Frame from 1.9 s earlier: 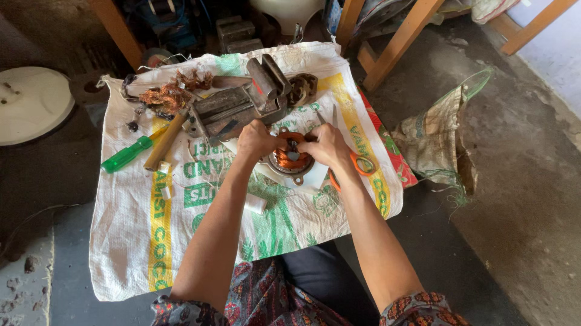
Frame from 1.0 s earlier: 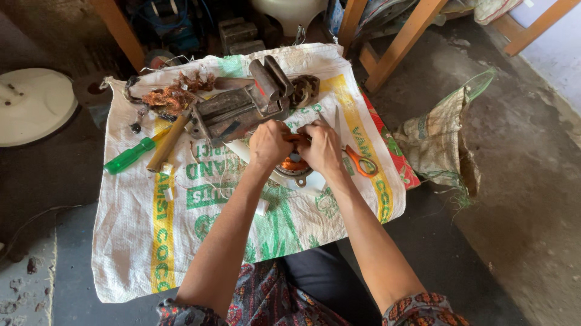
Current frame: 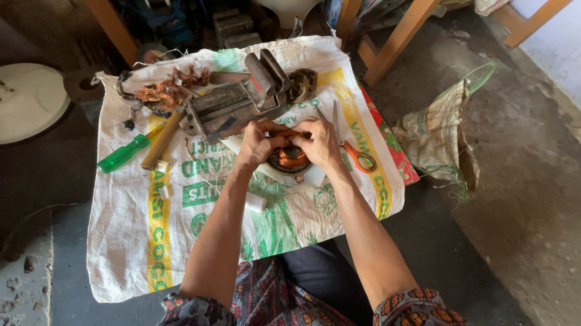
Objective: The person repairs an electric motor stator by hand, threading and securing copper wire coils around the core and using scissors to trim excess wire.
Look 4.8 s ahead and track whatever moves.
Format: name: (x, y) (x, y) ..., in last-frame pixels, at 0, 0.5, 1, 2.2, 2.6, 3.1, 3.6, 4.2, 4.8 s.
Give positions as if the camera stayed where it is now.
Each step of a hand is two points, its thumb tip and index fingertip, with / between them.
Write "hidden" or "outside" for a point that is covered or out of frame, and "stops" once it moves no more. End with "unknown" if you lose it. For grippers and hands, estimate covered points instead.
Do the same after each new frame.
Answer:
white thread spool: (254, 202) (254, 202) (240, 197) (229, 190) stops
strand of white thread: hidden hidden hidden (271, 162) (303, 154) (337, 140) (323, 142) (308, 144) (320, 127)
left hand: (283, 143)/(287, 129) (275, 128)/(265, 115) (229, 144)/(218, 139) (223, 138)/(212, 145) stops
right hand: (295, 139)/(294, 131) (303, 131)/(310, 115) (257, 169)/(279, 157) (267, 157)/(273, 158) (305, 153)/(305, 151) (344, 136)/(343, 135) (322, 146)/(320, 139) (315, 143)/(315, 141) (336, 111)/(336, 106)

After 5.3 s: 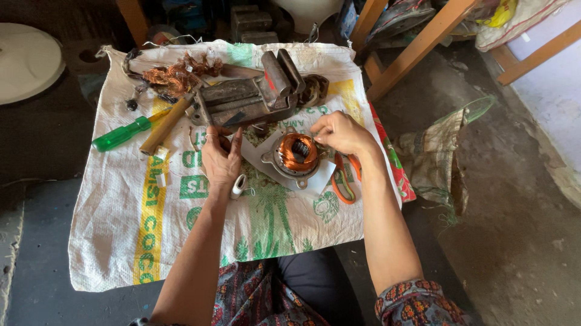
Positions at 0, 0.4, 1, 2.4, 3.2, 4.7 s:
strand of white thread: (313, 137) (310, 123) (309, 100) (308, 102) (289, 129) (261, 131)
right hand: (317, 138)/(314, 131) (314, 123)/(315, 120) (316, 98)/(320, 97) (313, 100)/(314, 102) (299, 132)/(295, 113) (270, 138)/(267, 133)

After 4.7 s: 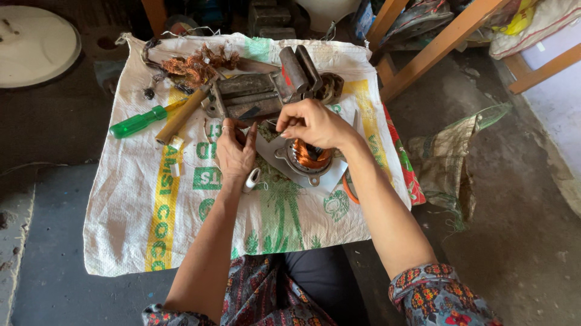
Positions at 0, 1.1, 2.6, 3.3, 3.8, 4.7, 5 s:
strand of white thread: (274, 127) hidden hidden hidden hidden (304, 177) (312, 184)
left hand: (255, 128)/(243, 131) (291, 151)/(297, 133) (275, 131)/(275, 131) (249, 125)/(244, 119) (312, 148)/(306, 149) (294, 179)/(293, 175) (302, 185)/(304, 183)
right hand: (283, 135)/(281, 129) (341, 130)/(340, 122) (335, 154)/(341, 140) (336, 154)/(340, 141) (338, 151)/(342, 138) (327, 176)/(333, 171) (322, 183)/(323, 184)

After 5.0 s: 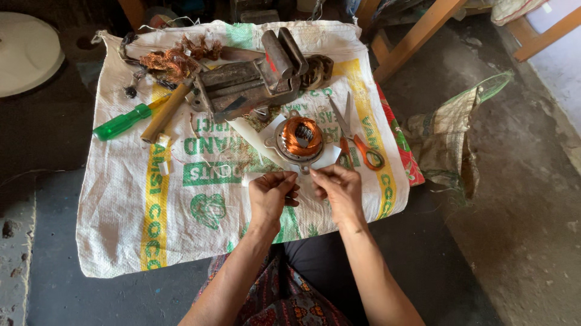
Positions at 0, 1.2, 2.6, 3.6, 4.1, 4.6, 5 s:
strand of white thread: (301, 176) hidden (292, 177) (248, 157) (271, 127) (288, 105) (258, 155)
left hand: (292, 177)/(294, 175) (297, 189)/(298, 186) (297, 186)/(296, 179) (251, 153)/(248, 151) (271, 134)/(270, 137) (273, 135)/(272, 134) (256, 133)/(257, 133)
right hand: (312, 174)/(313, 176) (289, 173)/(297, 178) (300, 172)/(296, 168) (331, 185)/(334, 180) (297, 116)/(301, 114) (297, 89)/(301, 93) (343, 89)/(339, 93)

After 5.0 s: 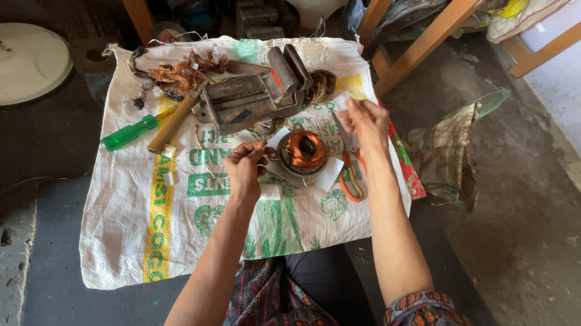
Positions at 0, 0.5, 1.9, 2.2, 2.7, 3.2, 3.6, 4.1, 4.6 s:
strand of white thread: (264, 166) (263, 153) hidden hidden hidden hidden hidden hidden hidden
left hand: (262, 144)/(263, 145) (250, 148)/(250, 149) (280, 130)/(282, 122) (294, 152)/(310, 131) (282, 127)/(293, 117) (293, 134)/(300, 125) (299, 150)/(287, 139) (300, 143)/(287, 129) (302, 148)/(282, 135)
right hand: (347, 103)/(344, 106) (329, 156)/(329, 156) (297, 164)/(312, 136) (297, 160)/(322, 128) (296, 160)/(322, 119) (331, 157)/(355, 117) (315, 147)/(318, 125) (316, 145)/(317, 133) (313, 146)/(315, 133)

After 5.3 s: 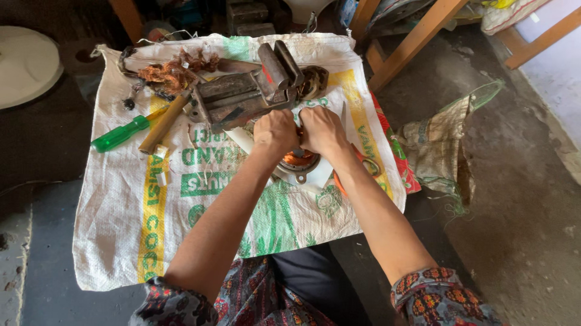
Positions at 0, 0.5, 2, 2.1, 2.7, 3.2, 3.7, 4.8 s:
left hand: (288, 133)/(282, 127) (293, 139)/(283, 125) (290, 166)/(302, 146) (290, 168)/(301, 148) (275, 159)/(291, 147) (274, 160)/(291, 146) (274, 161)/(290, 146) (269, 145)/(284, 109)
right hand: (309, 139)/(308, 124) (307, 143)/(312, 125) (317, 169)/(305, 149) (321, 168)/(306, 149) (319, 173)/(309, 150) (316, 172)/(311, 149) (316, 172)/(309, 149) (303, 155)/(305, 120)

